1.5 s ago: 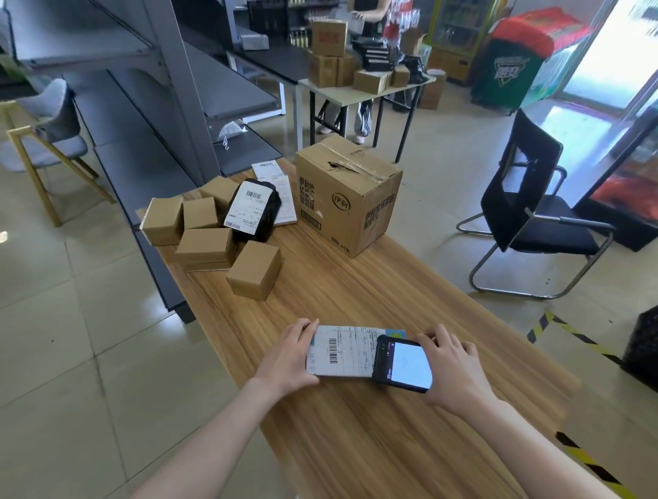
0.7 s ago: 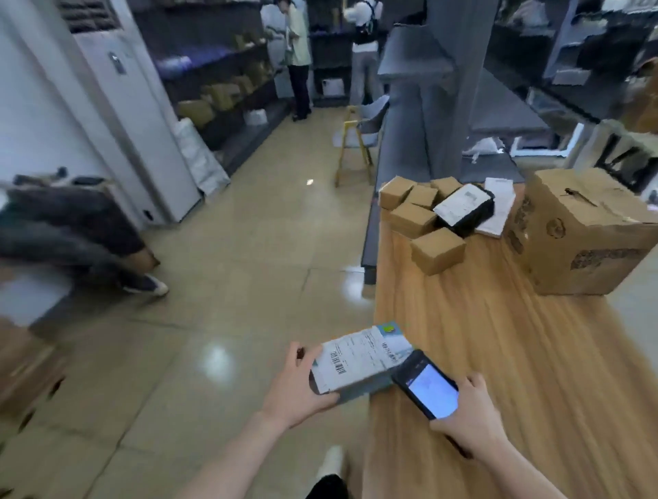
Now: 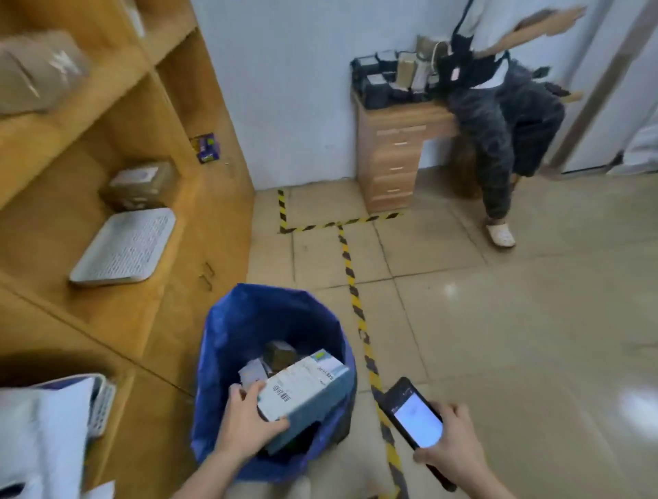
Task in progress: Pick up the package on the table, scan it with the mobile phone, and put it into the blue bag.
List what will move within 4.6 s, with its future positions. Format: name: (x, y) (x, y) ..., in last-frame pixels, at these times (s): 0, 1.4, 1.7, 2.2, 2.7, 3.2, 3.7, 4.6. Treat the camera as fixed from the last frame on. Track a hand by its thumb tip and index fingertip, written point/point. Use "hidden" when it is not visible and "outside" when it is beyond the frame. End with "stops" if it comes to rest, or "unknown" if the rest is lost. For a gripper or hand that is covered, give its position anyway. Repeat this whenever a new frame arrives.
black mobile phone scanner: (415, 420) (306, 396) (306, 393) (307, 381) (465, 495) outside outside outside
teal box with white label: (305, 396) (310, 377) (322, 373) (322, 373) (322, 373) hidden hidden hidden
left hand: (289, 424)/(267, 383) (296, 397)/(289, 371) (294, 400)/(291, 371) (278, 371)/(280, 351) (381, 411)/(387, 383) outside outside outside
right hand: (412, 457)/(425, 406) (294, 399)/(317, 397) (292, 398)/(317, 394) (289, 390)/(311, 383) outside/(467, 497) outside outside outside

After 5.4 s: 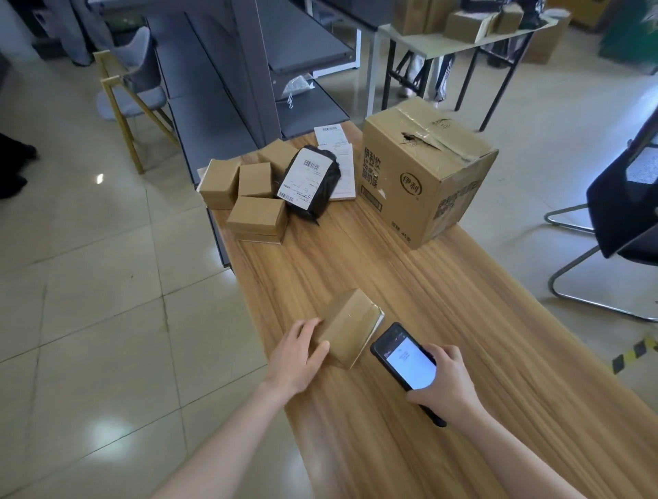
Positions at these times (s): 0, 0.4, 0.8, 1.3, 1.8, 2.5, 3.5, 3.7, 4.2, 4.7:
black mobile phone scanner: (408, 363) (418, 395) (436, 406) (444, 410) (464, 383) (471, 411) outside outside outside hidden
small brown cardboard box: (350, 327) (338, 326) (366, 352) (361, 334) (364, 345) (357, 363) outside outside hidden hidden
left hand: (325, 339)/(318, 319) (341, 344)/(323, 314) (351, 366)/(344, 330) (370, 371)/(342, 320) (338, 367)/(355, 321) (329, 385)/(348, 337) outside outside unknown
right hand: (405, 396)/(425, 344) (416, 430)/(438, 375) (430, 445)/(455, 387) (440, 449)/(462, 388) (481, 417)/(482, 355) (493, 439)/(490, 378) outside outside outside unknown

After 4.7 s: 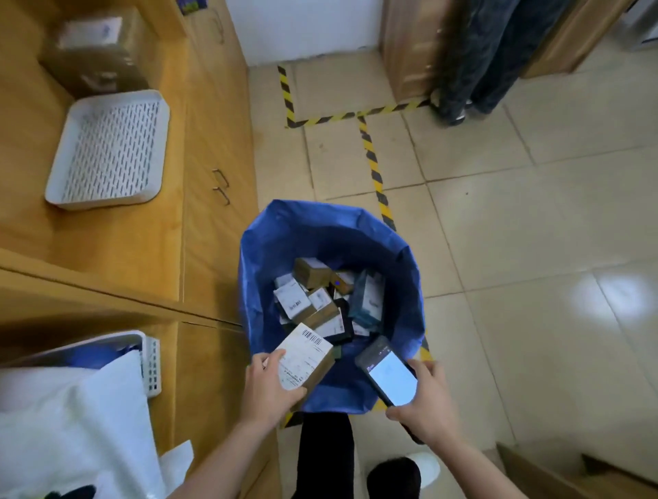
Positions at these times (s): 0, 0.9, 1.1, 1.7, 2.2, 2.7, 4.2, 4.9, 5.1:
black mobile phone scanner: (392, 378) (358, 320) (361, 316) (364, 303) (491, 385) outside hidden hidden hidden
small brown cardboard box: (304, 358) (336, 280) (339, 279) (344, 256) hidden hidden hidden hidden hidden
left hand: (305, 385)/(282, 348) (340, 293)/(328, 277) (344, 291)/(330, 276) (330, 283)/(323, 267) (424, 306)/(427, 280) outside unknown
right hand: (387, 412)/(401, 366) (346, 328)/(368, 319) (349, 324)/(371, 316) (352, 314)/(373, 301) (471, 407)/(504, 383) outside unknown

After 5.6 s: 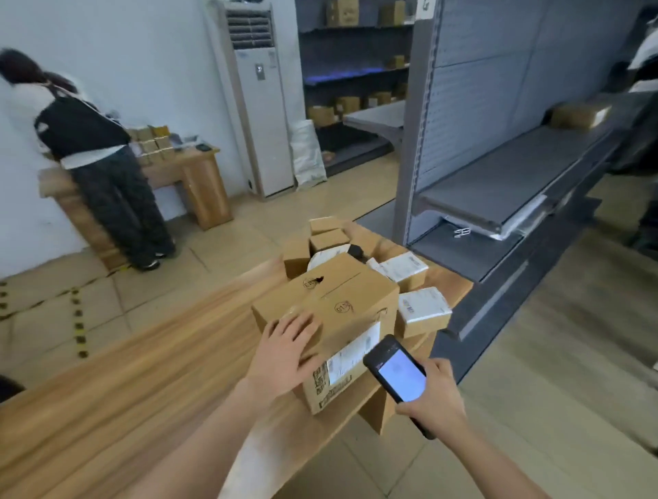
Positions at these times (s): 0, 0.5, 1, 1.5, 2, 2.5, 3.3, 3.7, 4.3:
black mobile phone scanner: (399, 374) (335, 346) (286, 317) (267, 314) (271, 286) (265, 284) (250, 293) (247, 301) (245, 307)
large printed cardboard carton: (329, 327) (264, 312) (227, 301) (241, 328) (243, 332) (222, 352) (216, 345) (193, 364) (193, 364)
left hand: (323, 355)/(318, 324) (220, 343)/(211, 313) (169, 320)/(159, 301) (187, 348)/(182, 330) (212, 323)/(195, 306) (180, 341)/(181, 308) (200, 348)/(172, 319) (143, 378)/(156, 327) (144, 379)/(140, 341)
right hand: (397, 408)/(412, 371) (338, 374)/(346, 330) (286, 342)/(292, 305) (267, 336)/(273, 301) (279, 307)/(278, 268) (277, 298)/(265, 261) (264, 309)/(248, 272) (261, 316)/(244, 282) (262, 318)/(245, 287)

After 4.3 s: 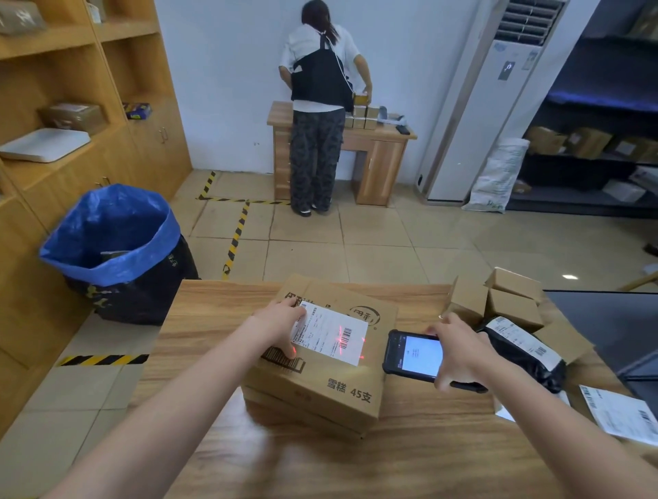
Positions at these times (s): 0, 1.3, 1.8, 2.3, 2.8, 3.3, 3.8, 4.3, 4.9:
black mobile phone scanner: (419, 357) (327, 345) (270, 387) (89, 416) outside outside (45, 218) (96, 193) (128, 235)
large printed cardboard carton: (321, 352) (255, 356) (185, 447) outside outside outside outside (19, 126) (90, 183)
left hand: (291, 356)/(300, 312) (218, 337)/(187, 315) (165, 435)/(112, 411) outside outside outside outside (63, 197)/(61, 187) (97, 240)/(103, 228)
right hand: (437, 389)/(427, 332) (328, 371)/(337, 334) (264, 425)/(280, 365) (78, 457)/(110, 391) outside outside (26, 226)/(60, 215) (83, 197)/(108, 193) (117, 237)/(137, 235)

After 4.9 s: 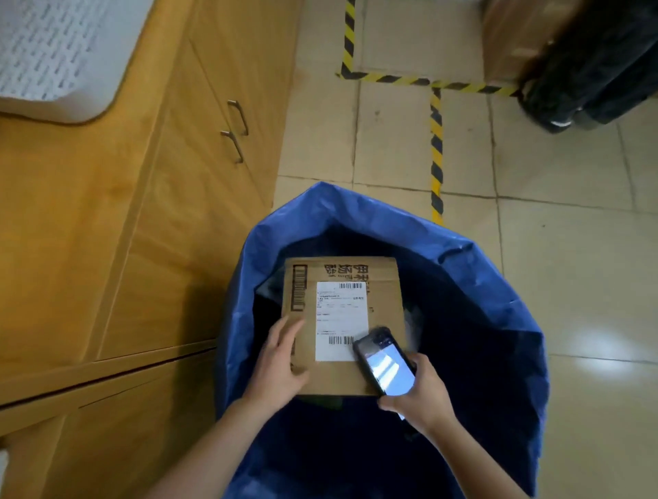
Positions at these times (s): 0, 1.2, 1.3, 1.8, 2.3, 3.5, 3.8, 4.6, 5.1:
left hand: (310, 374)/(304, 319) outside outside unknown

